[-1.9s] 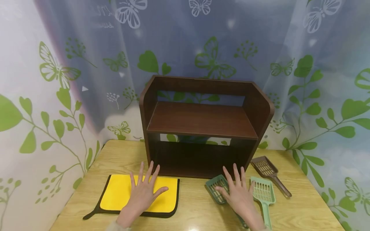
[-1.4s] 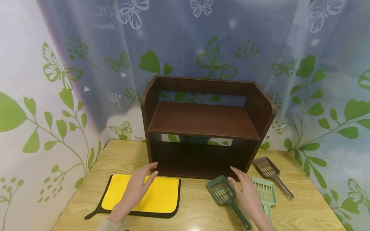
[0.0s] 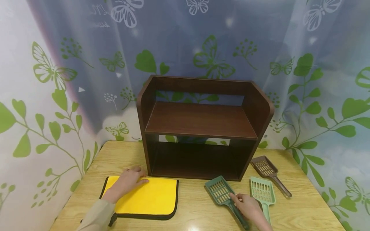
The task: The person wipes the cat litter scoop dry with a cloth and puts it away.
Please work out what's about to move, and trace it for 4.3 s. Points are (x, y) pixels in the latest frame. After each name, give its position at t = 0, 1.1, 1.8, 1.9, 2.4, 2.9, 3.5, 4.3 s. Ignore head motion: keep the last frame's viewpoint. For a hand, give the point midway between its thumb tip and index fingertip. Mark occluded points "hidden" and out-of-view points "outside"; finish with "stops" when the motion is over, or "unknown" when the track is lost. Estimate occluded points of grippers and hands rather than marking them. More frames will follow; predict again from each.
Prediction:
yellow cloth with black trim: (140, 196) (140, 192) (142, 192) (144, 191) (154, 185) (161, 176) (174, 185) (173, 183)
dark green litter scoop: (224, 197) (222, 185) (215, 187) (214, 185) (205, 182) (196, 185) (198, 183) (198, 182)
left hand: (149, 176) (143, 169) (153, 164) (155, 164) (172, 162) (187, 162) (199, 172) (197, 167)
right hand: (228, 194) (227, 187) (220, 188) (220, 188) (211, 185) (201, 187) (201, 184) (201, 183)

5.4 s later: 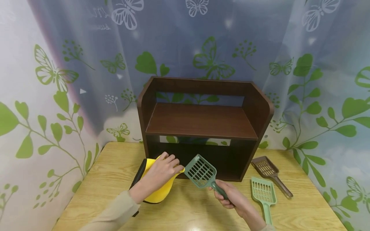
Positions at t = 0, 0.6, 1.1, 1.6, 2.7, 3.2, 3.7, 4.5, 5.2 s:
yellow cloth with black trim: (158, 183) (167, 179) (175, 178) (179, 180) (170, 176) (166, 186) (176, 187) (179, 180) (175, 185)
dark green litter scoop: (206, 177) (200, 181) (200, 180) (202, 179) (205, 178) (209, 174) (207, 171) (202, 178) (202, 178)
left hand: (181, 165) (190, 159) (200, 168) (203, 172) (188, 175) (183, 163) (184, 158) (191, 151) (185, 156)
right hand: (211, 181) (204, 184) (201, 181) (204, 179) (208, 180) (214, 179) (211, 176) (208, 184) (209, 181)

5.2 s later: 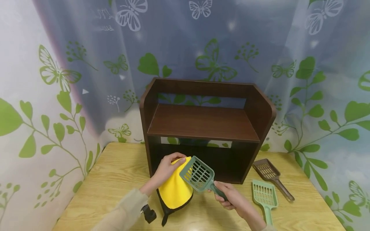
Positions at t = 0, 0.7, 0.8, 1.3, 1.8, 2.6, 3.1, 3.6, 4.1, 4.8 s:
yellow cloth with black trim: (176, 186) (173, 180) (173, 180) (177, 172) (171, 180) (177, 186) (180, 184) (187, 183) (195, 192) (184, 184)
dark green litter scoop: (203, 180) (202, 187) (202, 187) (197, 189) (205, 186) (207, 175) (206, 177) (202, 177) (212, 167) (201, 177)
left hand: (187, 157) (198, 165) (200, 167) (206, 172) (193, 162) (189, 155) (187, 154) (189, 150) (197, 159) (183, 150)
right hand: (210, 183) (210, 186) (209, 186) (207, 188) (214, 185) (215, 177) (210, 182) (202, 182) (209, 170) (203, 183)

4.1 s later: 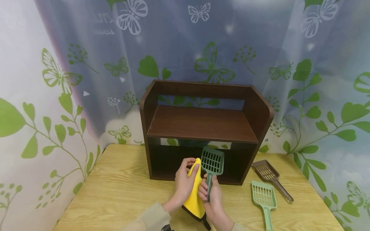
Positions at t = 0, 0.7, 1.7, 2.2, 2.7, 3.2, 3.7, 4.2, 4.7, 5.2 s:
yellow cloth with black trim: (195, 192) (184, 185) (169, 188) (164, 190) (162, 192) (161, 192) (162, 192) (164, 190) (170, 190) (174, 190)
dark green litter scoop: (211, 168) (201, 177) (204, 154) (191, 124) (178, 112) (174, 115) stops
left hand: (197, 160) (183, 151) (178, 156) (173, 158) (172, 159) (171, 160) (174, 161) (179, 164) (185, 165) (188, 165)
right hand: (208, 171) (202, 183) (209, 159) (197, 131) (179, 119) (175, 119) (176, 121) (191, 119) (213, 133) (239, 157)

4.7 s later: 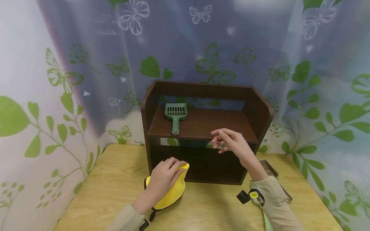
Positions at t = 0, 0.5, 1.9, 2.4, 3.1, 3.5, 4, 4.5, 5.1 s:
yellow cloth with black trim: (171, 189) (175, 190) (172, 191) (172, 192) (172, 189) (170, 183) (177, 180) (183, 173) (174, 180)
light green litter scoop: (264, 210) (264, 210) (265, 203) (263, 204) (243, 198) (224, 190) (206, 183) stops
left hand: (186, 164) (189, 165) (186, 167) (186, 167) (187, 165) (186, 159) (201, 157) (206, 175) (194, 161)
right hand: (213, 133) (238, 157) (263, 206) (262, 205) (243, 201) (226, 193) (209, 185) stops

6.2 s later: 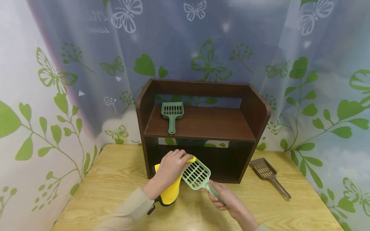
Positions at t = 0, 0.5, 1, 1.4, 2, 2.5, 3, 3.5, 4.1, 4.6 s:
yellow cloth with black trim: (171, 184) (173, 180) (178, 171) (180, 169) (176, 171) (160, 187) (171, 190) (175, 190) (175, 183) (170, 181)
light green litter scoop: (202, 180) (200, 181) (201, 180) (204, 176) (206, 178) (211, 177) (207, 175) (200, 175) (194, 183) (193, 189)
left hand: (191, 158) (193, 165) (202, 170) (201, 174) (193, 178) (185, 170) (182, 160) (182, 156) (186, 151) (194, 163)
right hand: (205, 183) (202, 183) (200, 180) (204, 177) (208, 179) (215, 179) (211, 179) (205, 180) (201, 187) (201, 187)

